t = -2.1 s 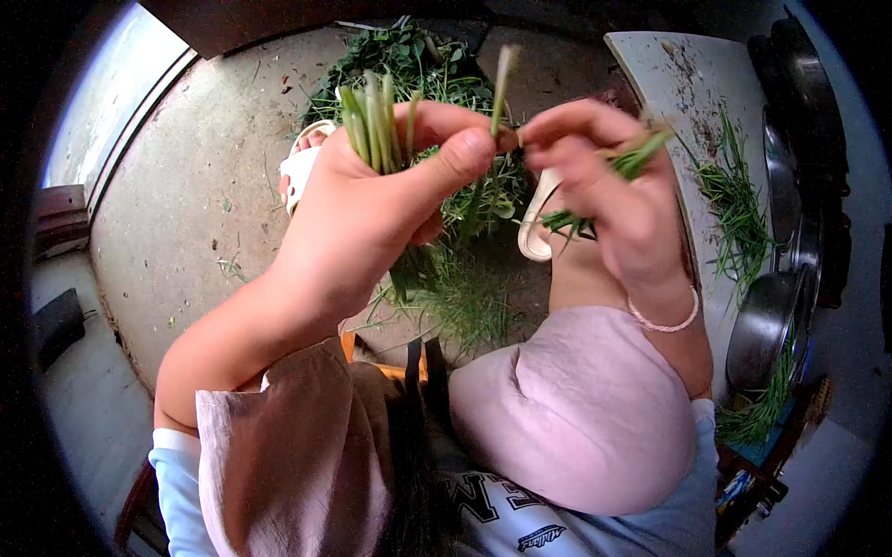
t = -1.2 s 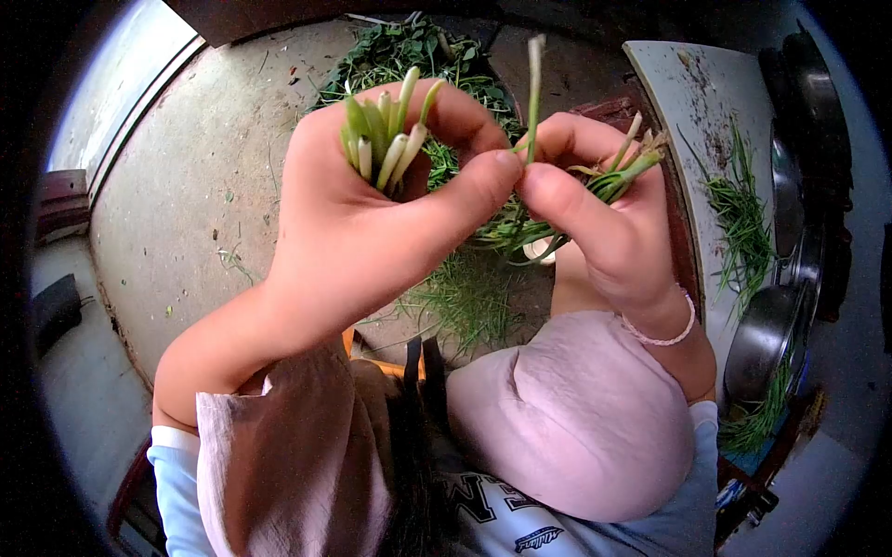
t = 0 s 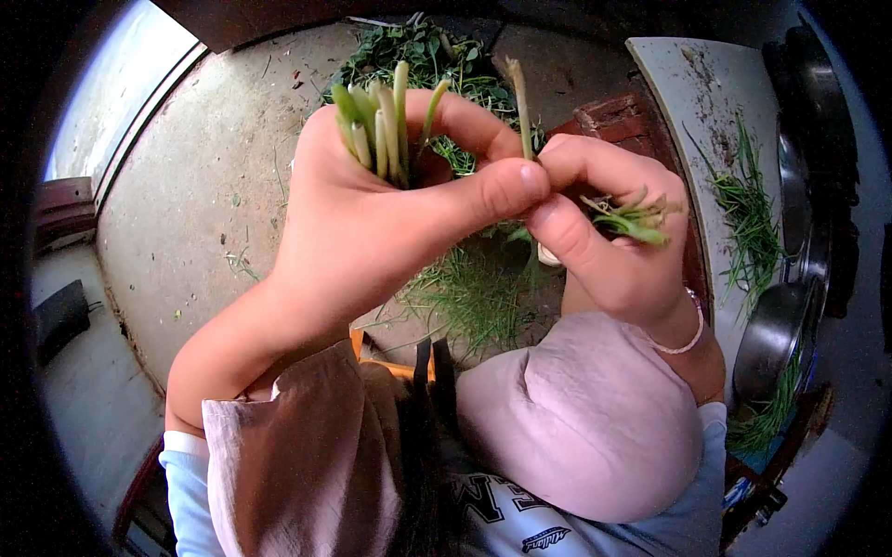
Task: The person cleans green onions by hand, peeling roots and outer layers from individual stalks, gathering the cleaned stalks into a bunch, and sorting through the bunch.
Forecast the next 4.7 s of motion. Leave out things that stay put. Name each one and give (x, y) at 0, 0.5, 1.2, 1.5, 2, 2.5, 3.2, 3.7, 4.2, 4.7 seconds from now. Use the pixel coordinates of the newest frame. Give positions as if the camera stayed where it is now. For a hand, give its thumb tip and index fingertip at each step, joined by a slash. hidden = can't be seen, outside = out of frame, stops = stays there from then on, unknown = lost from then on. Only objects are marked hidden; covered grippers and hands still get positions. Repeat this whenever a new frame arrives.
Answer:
bunch of peeled green onions: (379, 136) (391, 148) (384, 156) (388, 164) (289, 71) (388, 147) (294, 80) (346, 131) (340, 112) (349, 138)
bunch of unpeeled green onions: (631, 220) (630, 204) (615, 211) (618, 200) (649, 189) (622, 207) (630, 197) (599, 190) (605, 158) (611, 174)
single green onion stalk: (527, 139) (519, 153) (496, 149) (499, 146) (528, 151) (505, 129) (520, 152) (505, 127) (505, 127) (502, 149)
left hand: (524, 191)/(496, 175) (506, 171)/(500, 161) (495, 157)/(489, 153) (481, 148)/(484, 144) (389, 65)/(392, 43) (516, 158)/(499, 181) (382, 47)/(396, 51) (496, 152)/(496, 118) (453, 130)/(460, 118) (446, 139)/(446, 120)
right hand: (528, 203)/(536, 203) (528, 199)/(539, 226) (512, 200)/(538, 204) (512, 192)/(531, 221) (551, 182)/(530, 228) (514, 189)/(527, 251) (546, 173)/(540, 260) (509, 185)/(505, 246) (506, 160)/(494, 163) (515, 162)/(514, 165)

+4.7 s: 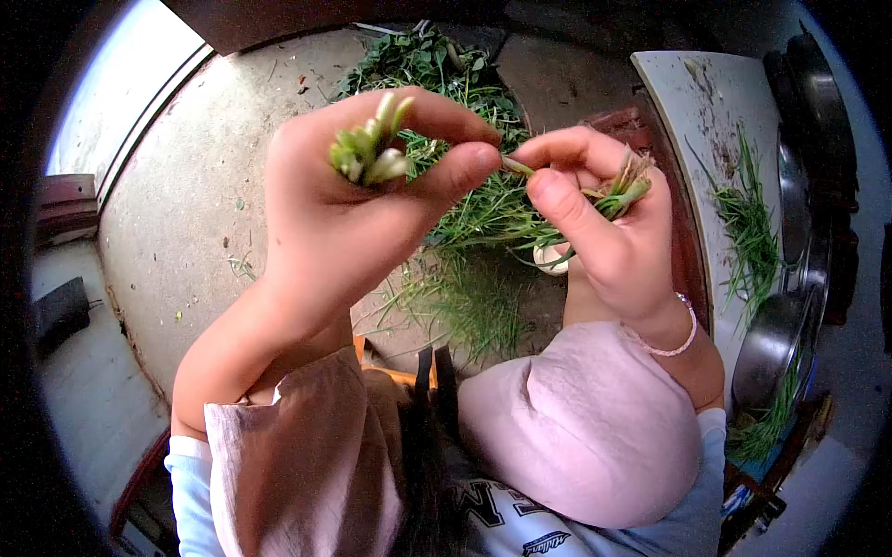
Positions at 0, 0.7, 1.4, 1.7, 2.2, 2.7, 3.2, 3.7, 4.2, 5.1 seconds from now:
bunch of peeled green onions: (371, 150) (381, 103) (398, 138) (417, 151) (375, 131) (382, 142) (378, 158) (342, 137) (382, 166) (197, 275)
bunch of unpeeled green onions: (620, 192) (612, 198) (598, 167) (584, 150) (585, 134) (573, 187) (548, 172) (662, 142) (629, 167) (510, 267)
single green onion stalk: (519, 167) (505, 144) (497, 159) (469, 141) hidden hidden hidden hidden hidden hidden
single green onion stalk: hidden hidden hidden hidden hidden hidden (502, 157) (485, 156) (528, 191) hidden
left hand: (466, 155)/(466, 137) (472, 118)/(470, 128) (477, 199)/(503, 109) (510, 192)/(515, 118) (432, 127)/(435, 154) (507, 163)/(514, 124) (485, 176)/(484, 165) (463, 148)/(458, 140) (505, 196)/(495, 171) (116, 206)/(143, 176)
right hand: (530, 179)/(529, 182) (525, 162)/(526, 168) (511, 165)/(511, 162) (492, 161)/(489, 152) (522, 158)/(481, 121) (592, 255)/(476, 182) (515, 211)/(466, 158) (608, 116)/(582, 134) (555, 137)/(557, 184) (462, 299)/(463, 299)

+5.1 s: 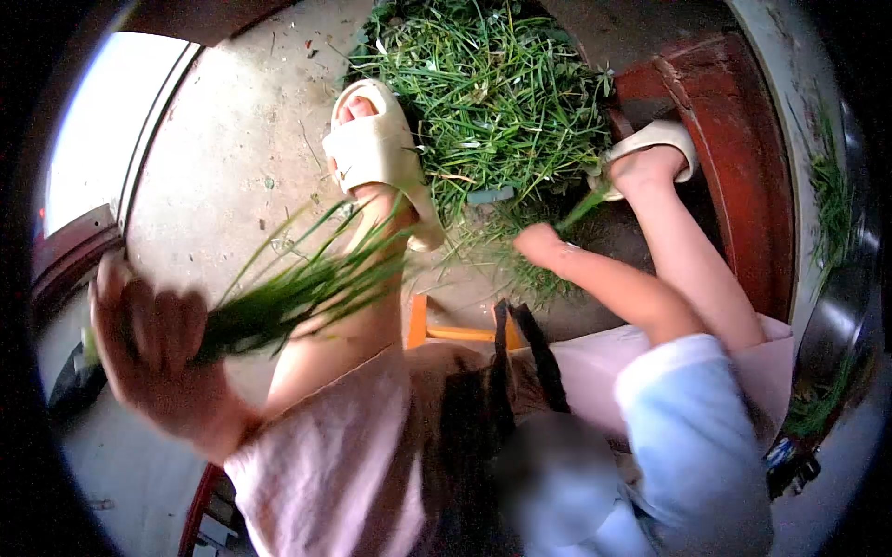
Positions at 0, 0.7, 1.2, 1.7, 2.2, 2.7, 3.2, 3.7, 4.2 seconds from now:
bunch of peeled green onions: (230, 327) (238, 319) (123, 356) (352, 556) (225, 346) outside (364, 472) (181, 302) (399, 530)
bunch of unpeeled green onions: (578, 212) (578, 214) (577, 219) (859, 370) (827, 309) (844, 370) (824, 380) (816, 393) (808, 411)
single green onion stalk: hidden hidden hidden (811, 363) (698, 316) (725, 449) (700, 362) (695, 422) (731, 396)
left hand: (103, 295)/(122, 240) (127, 284)/(146, 291) (135, 283)/(164, 291) (761, 423)/(754, 424) (449, 20)/(419, 5) (733, 465)/(769, 438) (682, 401)/(657, 400) (355, 95)/(332, 70) (728, 428)/(703, 429)
right hand: (530, 250)/(531, 249) (501, 250)/(503, 249) (555, 262)/(546, 239) (731, 501)/(751, 399) (724, 386)/(717, 361) (742, 460)/(715, 415) (723, 414)/(721, 388) (727, 442)/(705, 436) (717, 452)/(699, 416)

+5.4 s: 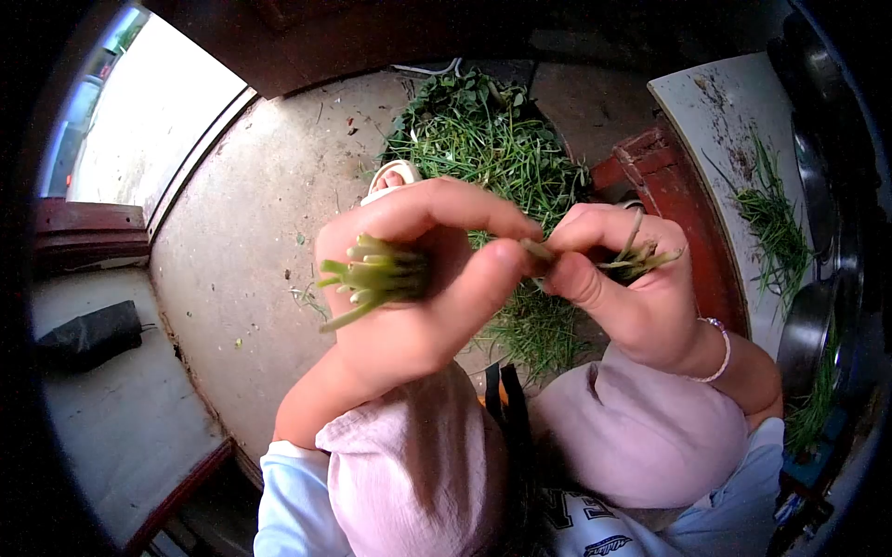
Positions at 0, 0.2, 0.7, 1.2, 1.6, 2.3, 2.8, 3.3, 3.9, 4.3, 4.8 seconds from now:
bunch of peeled green onions: (379, 274) (377, 278) (292, 197) (394, 238) (429, 204) (431, 204) (391, 197) (412, 209) (424, 247) (398, 171) (404, 222)
bunch of unpeeled green onions: (634, 259) (629, 261) (626, 261) (642, 250) (597, 217) (580, 202) (572, 155) (599, 216) (591, 226) (577, 252) (592, 235)
single green onion stalk: hidden hidden hidden hidden hidden (558, 195) (512, 206) (519, 199) (525, 212) (512, 243) (522, 209)
left hand: (507, 244)/(513, 223) (512, 257)/(503, 239) (370, 155)/(382, 147) (513, 248)/(535, 209) (477, 180)/(557, 175) (534, 199)/(528, 188) (487, 187)/(480, 176) (518, 209)/(505, 191) (495, 216)/(488, 209) (439, 148)/(418, 147) (527, 247)/(504, 226)
right hand: (543, 272)/(544, 268) (536, 275)/(542, 272) (549, 262)/(545, 286) (543, 264)/(540, 251) (515, 249)/(492, 210) (575, 253)/(534, 225) (557, 179)/(534, 211) (529, 250)/(536, 226) (535, 249)/(556, 255) (530, 283)/(549, 282) (543, 277)/(541, 267)

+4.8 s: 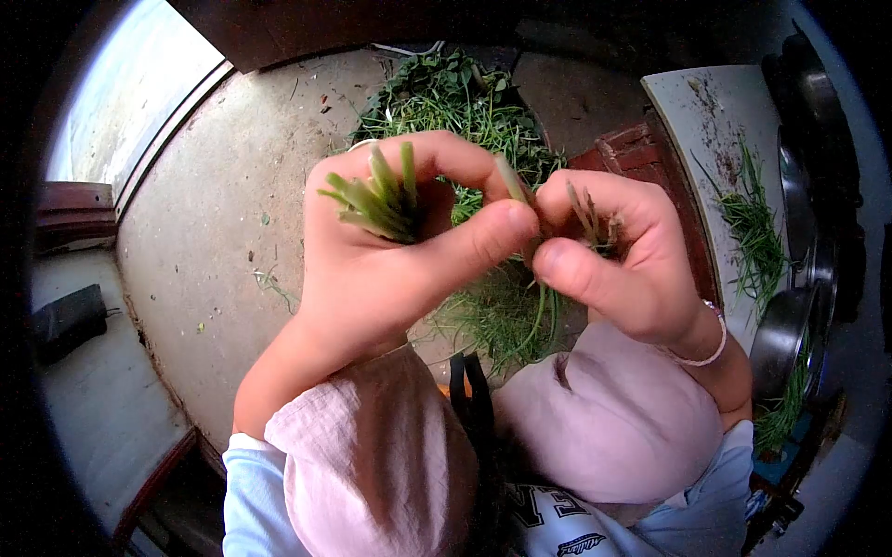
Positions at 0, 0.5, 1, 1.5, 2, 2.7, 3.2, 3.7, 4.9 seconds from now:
bunch of peeled green onions: (379, 199) (385, 204) (326, 112) (472, 89) (486, 220) (417, 145) (458, 210) (459, 225) (427, 103)
bunch of unpeeled green onions: (595, 227) (587, 242) (634, 180) (716, 194) (678, 220) (677, 220) (645, 241) (665, 210) (628, 219)
single green onion stalk: (517, 192) (517, 192) (573, 166) (643, 148) (596, 169) (584, 169) (565, 185) (586, 168) (545, 183)
left hand: (520, 235)/(494, 210) (491, 198)/(478, 197) (402, 79)/(399, 86) (572, 96)/(567, 109) (579, 199)/(572, 193) (517, 151)/(525, 108) (588, 203)/(559, 192) (569, 186)/(556, 181) (492, 81)/(484, 120)
right hand: (539, 270)/(533, 258) (524, 249)/(535, 234) (583, 185)/(548, 216) (683, 187)/(648, 192) (645, 215)/(623, 211) (631, 215)/(616, 206) (591, 233)/(600, 209) (627, 198)/(608, 252) (563, 230)/(595, 236)

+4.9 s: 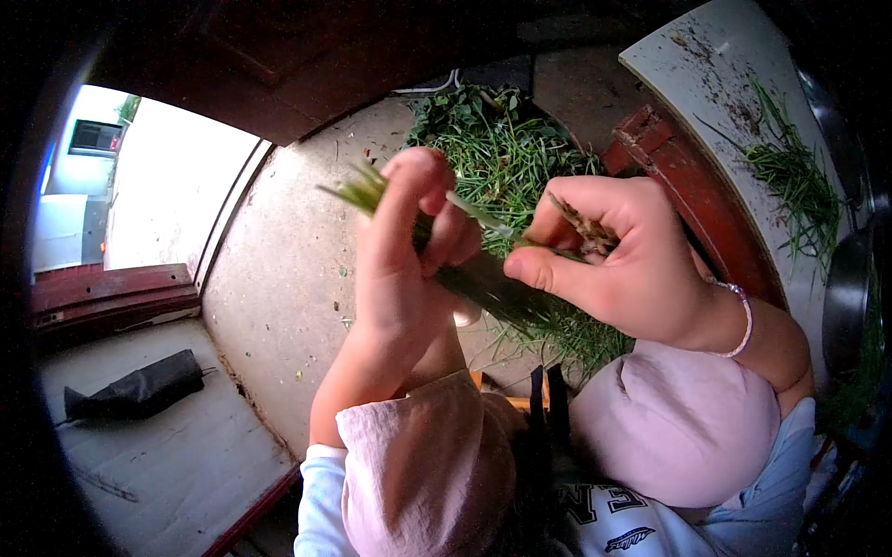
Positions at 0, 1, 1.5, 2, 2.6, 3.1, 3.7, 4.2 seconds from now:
bunch of peeled green onions: (376, 198) (431, 215) (455, 227) (441, 219) (480, 249) (449, 235) (470, 249) (459, 266)
bunch of unpeeled green onions: (588, 233) (606, 212) (548, 234) (610, 200) (555, 242) (591, 173) (529, 248) (550, 242)
single green onion stalk: (495, 226) (515, 203) hidden hidden hidden hidden hidden hidden
left hand: (419, 158)/(428, 191) (494, 218)/(478, 138) (524, 228)/(546, 166) (492, 231)/(530, 191) (532, 267)/(545, 257) (522, 286)/(522, 197) (530, 314)/(539, 232) (477, 326)/(522, 249)
right hand: (522, 262)/(555, 259) (537, 242)/(559, 239) (508, 280)/(501, 250) (545, 196)/(536, 188) (517, 232)/(502, 220) (530, 196)/(528, 190) (494, 245)/(486, 215) (502, 273)/(486, 229)

